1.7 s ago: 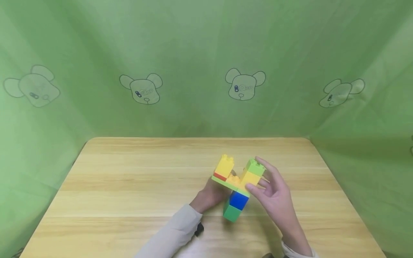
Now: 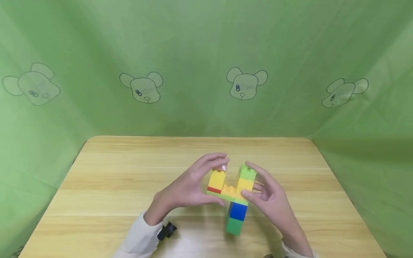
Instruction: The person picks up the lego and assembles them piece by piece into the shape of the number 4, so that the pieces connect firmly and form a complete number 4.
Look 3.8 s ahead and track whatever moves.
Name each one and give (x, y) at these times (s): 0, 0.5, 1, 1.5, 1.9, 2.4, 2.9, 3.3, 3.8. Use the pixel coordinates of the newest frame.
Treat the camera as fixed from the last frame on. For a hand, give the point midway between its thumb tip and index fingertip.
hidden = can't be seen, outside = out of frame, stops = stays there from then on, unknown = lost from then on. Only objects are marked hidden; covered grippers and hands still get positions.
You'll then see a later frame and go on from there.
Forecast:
multicolored lego assembly: (236, 196) (234, 200) (233, 203) (230, 192) (234, 191) (224, 189) (216, 196) (215, 198) (215, 200)
brown lego brick: (220, 167) (216, 174) (213, 177) (208, 166) (210, 165) (203, 162) (201, 175) (199, 179) (199, 180)
left hand: (235, 182) (229, 186) (228, 188) (221, 177) (218, 175) (212, 168) (211, 178) (209, 182) (193, 173)
right hand: (255, 177) (253, 179) (251, 180) (247, 184) (255, 184) (241, 176) (230, 180) (228, 183) (242, 179)

